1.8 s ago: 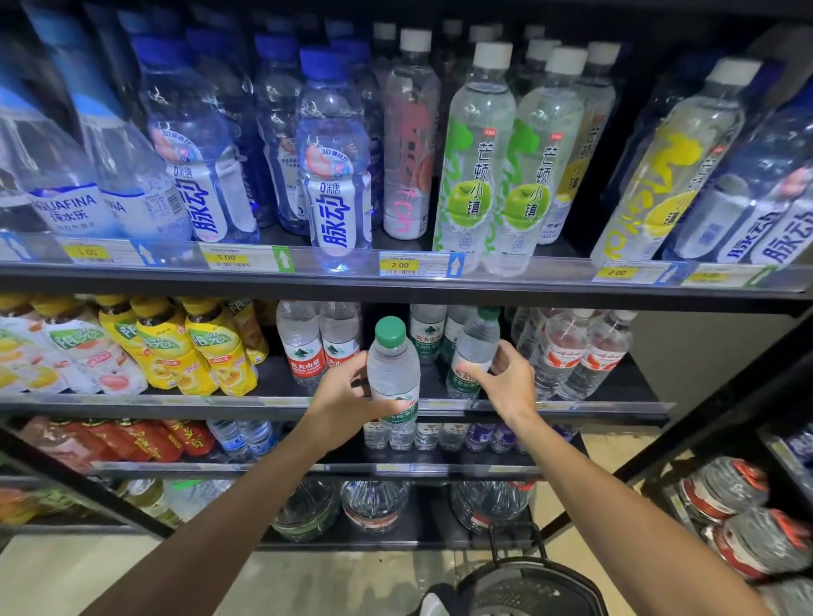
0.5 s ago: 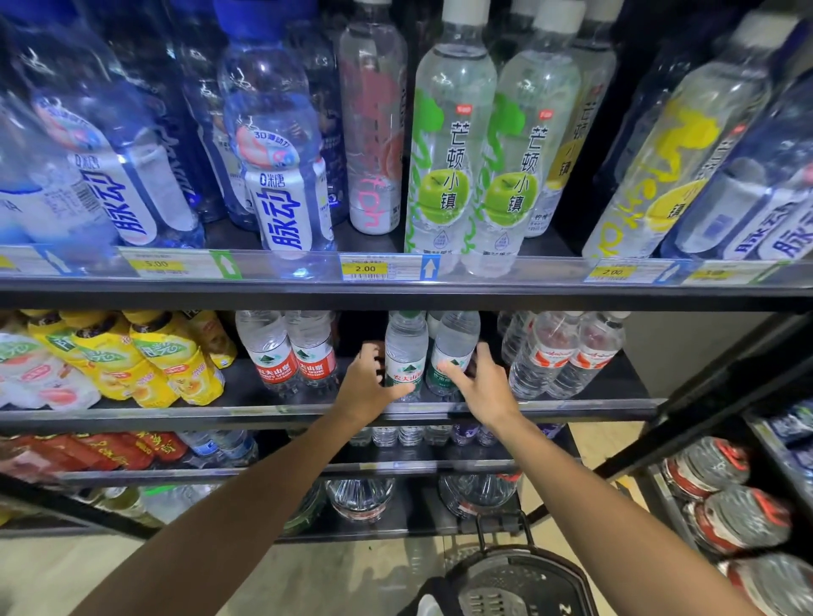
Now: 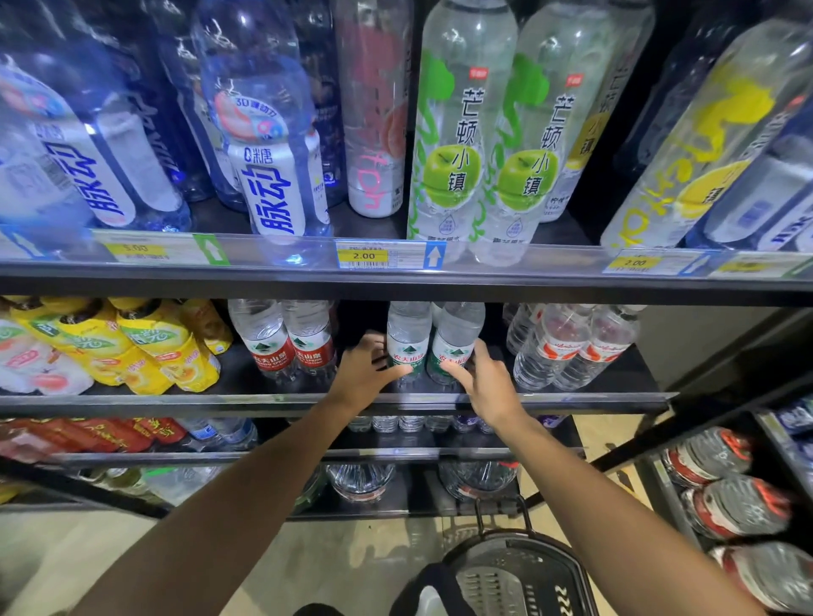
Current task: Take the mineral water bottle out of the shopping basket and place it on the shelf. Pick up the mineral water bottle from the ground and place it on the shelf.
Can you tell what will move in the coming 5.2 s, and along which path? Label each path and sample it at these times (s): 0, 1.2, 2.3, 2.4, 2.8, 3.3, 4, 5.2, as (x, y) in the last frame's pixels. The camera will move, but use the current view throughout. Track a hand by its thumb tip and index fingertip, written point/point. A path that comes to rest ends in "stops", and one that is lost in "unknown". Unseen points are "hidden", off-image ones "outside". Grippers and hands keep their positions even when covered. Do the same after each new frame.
left hand: (409, 372)/(395, 350) (390, 458)/(411, 393) unknown
right hand: (445, 363)/(463, 341) (504, 506)/(540, 455) unknown

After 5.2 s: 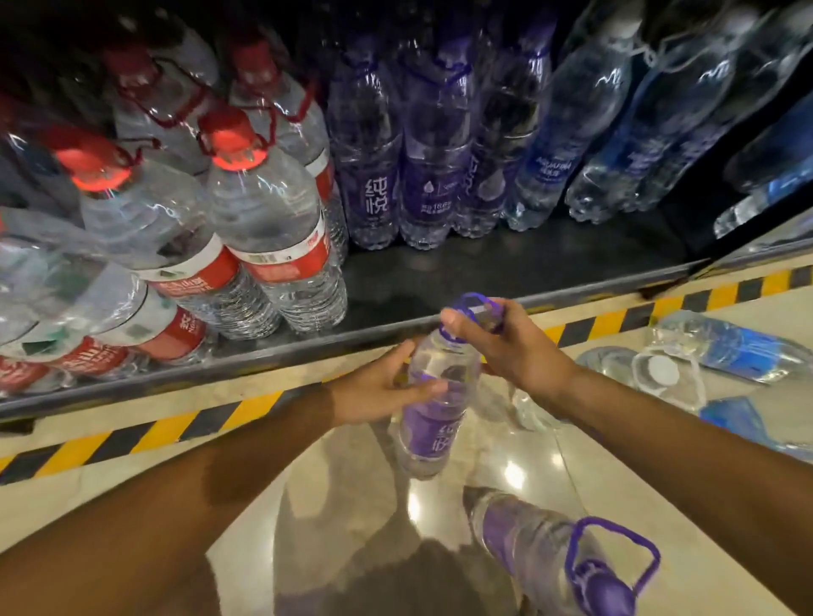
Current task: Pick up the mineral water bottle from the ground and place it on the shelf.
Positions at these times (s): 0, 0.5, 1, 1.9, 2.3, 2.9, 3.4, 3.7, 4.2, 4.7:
large purple-label water bottle: (436, 398) (433, 396) (429, 382) (450, 344) (462, 205) (432, 224) (423, 218) (423, 217) (392, 212) (391, 217)
left hand: (442, 390)/(449, 342) (433, 383)/(428, 339) (445, 455)/(416, 374) (452, 413)/(431, 357) (452, 304)/(419, 232) (430, 295)/(403, 238) (434, 290)/(395, 237) (433, 292)/(397, 258) (404, 288)/(377, 259) (392, 315)/(378, 292)
right hand: (444, 317)/(456, 316) (433, 325)/(427, 350) (432, 311)/(425, 336) (472, 250)/(474, 294) (494, 136)/(478, 155) (431, 203)/(443, 170) (412, 185)/(432, 169) (414, 181)/(433, 189) (381, 180)/(406, 200) (436, 250)/(441, 232)

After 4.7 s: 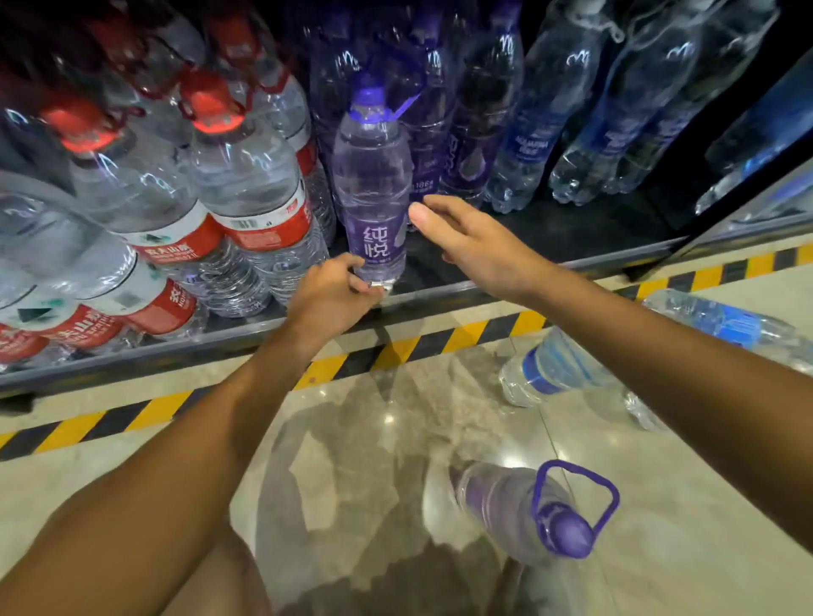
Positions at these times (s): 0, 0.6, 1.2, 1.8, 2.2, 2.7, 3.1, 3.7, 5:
large purple-label water bottle: (518, 511) (520, 514) (517, 439) (505, 427) (477, 392) (482, 222) (482, 174) (474, 182) (455, 178)
left hand: (375, 288)/(363, 267) (520, 568)/(535, 475) (514, 474)/(519, 395) (514, 474)/(508, 412) (479, 442)/(465, 384) (498, 291)/(455, 228) (501, 235)/(460, 181) (484, 233)/(443, 185) (461, 249)/(427, 220)
right hand: (409, 212)/(419, 202) (558, 408)/(532, 415) (548, 419)/(523, 386) (511, 387)/(509, 361) (504, 329)/(489, 331) (529, 138)/(496, 165) (519, 120)/(507, 108) (502, 132)/(488, 113) (452, 164)/(463, 151)

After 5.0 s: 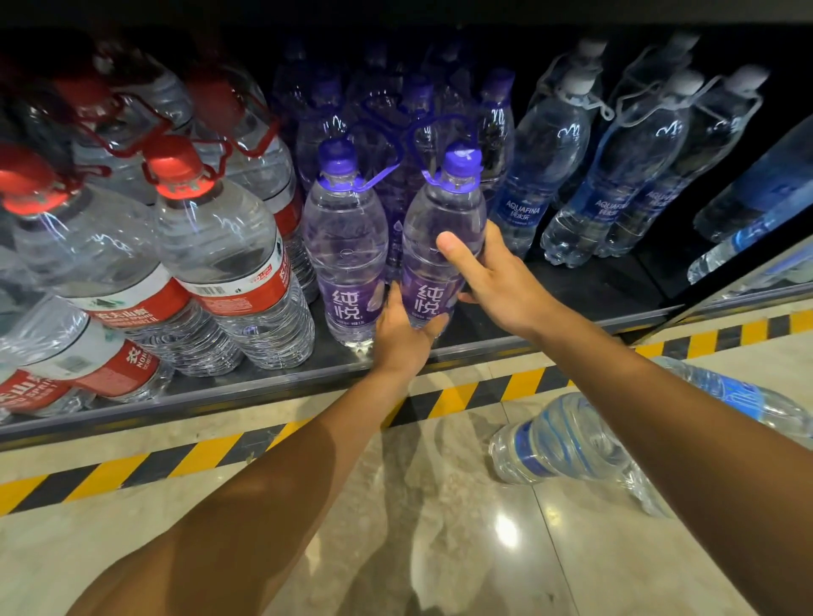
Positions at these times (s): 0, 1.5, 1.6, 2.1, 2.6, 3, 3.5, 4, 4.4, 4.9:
white-capped Aquafina water bottle: (565, 442) (550, 422) (553, 418) (545, 398) (555, 391) (562, 407) (607, 251) (560, 240) (542, 231) (533, 234)
left hand: (448, 313)/(413, 279) (549, 455)/(550, 387) (557, 456)/(555, 387) (536, 448)/(526, 388) (550, 444)/(535, 381) (557, 465)/(534, 400) (578, 323)/(559, 257) (542, 298)/(520, 242) (540, 288)/(508, 236) (542, 288)/(498, 244)
right hand: (438, 234)/(451, 216) (578, 405)/(574, 381) (583, 392)/(577, 375) (574, 356)/(564, 351) (579, 352)/(585, 343) (612, 352)/(592, 354) (683, 215)/(661, 202) (606, 207)/(594, 191) (590, 192)/(584, 176) (586, 202)/(568, 181)

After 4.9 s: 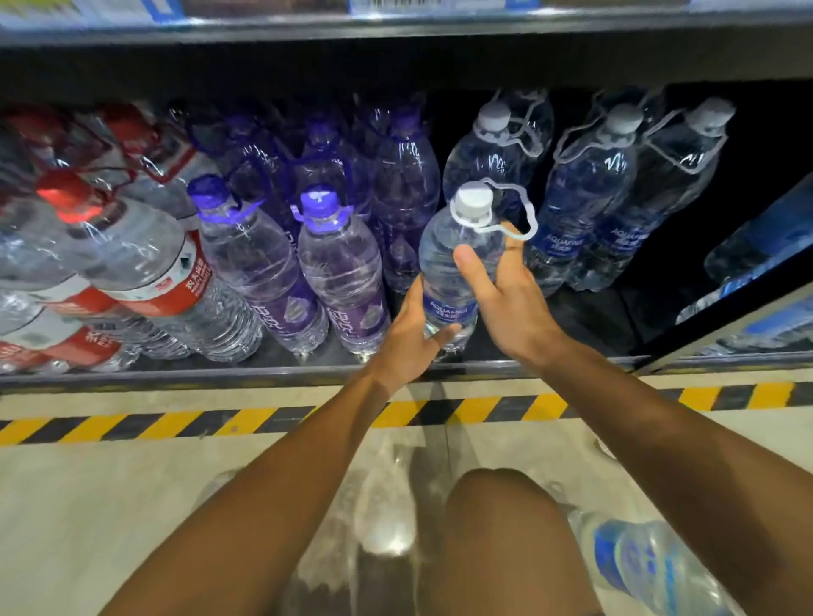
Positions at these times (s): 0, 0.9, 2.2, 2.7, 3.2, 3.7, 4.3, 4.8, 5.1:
white-capped Aquafina water bottle: (459, 267) (457, 264) (432, 270) stops
white-capped Aquafina water bottle: (654, 565) (654, 565) (681, 573) (711, 547) (700, 519) (663, 493) (596, 305) (544, 281) (550, 263)
left hand: (461, 323)/(430, 272) (453, 341)/(424, 306) (626, 589)/(639, 511) (670, 579)/(663, 504) (647, 560)/(654, 471) (640, 536)/(622, 484) (562, 371)/(544, 291) (536, 337)/(526, 279) (542, 329)/(516, 270)
right hand: (458, 249)/(478, 219) (441, 283)/(461, 269) (728, 492)/(693, 456) (724, 539)/(776, 481) (745, 487)/(743, 464) (740, 437)/(688, 444) (678, 268)/(626, 264) (572, 263)/(574, 249) (585, 233)/(581, 219)

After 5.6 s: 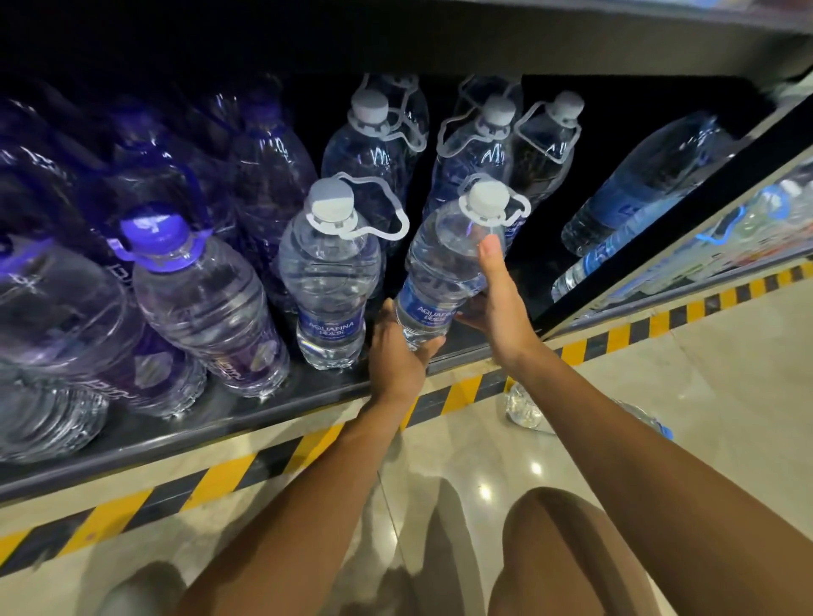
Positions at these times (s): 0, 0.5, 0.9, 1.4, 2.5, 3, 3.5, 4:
white-capped Aquafina water bottle: (447, 264) (435, 270) stops
blue-capped water bottle with light blue label: (584, 417) (584, 417) (584, 417) (584, 417) (580, 454) (534, 429) (505, 425) (502, 422)
left hand: (443, 337)/(399, 305) (447, 332)/(404, 319) (436, 394)/(395, 339) (526, 441)/(536, 394) (518, 477)/(533, 407) (491, 490)/(484, 414) (465, 488)/(464, 409) (468, 486)/(462, 429)
right hand: (480, 239)/(447, 235) (471, 237)/(433, 234) (492, 260)/(456, 245) (600, 430)/(600, 415) (610, 434)/(605, 449) (542, 409)/(546, 407) (535, 386)/(530, 399) (536, 373)/(531, 392)

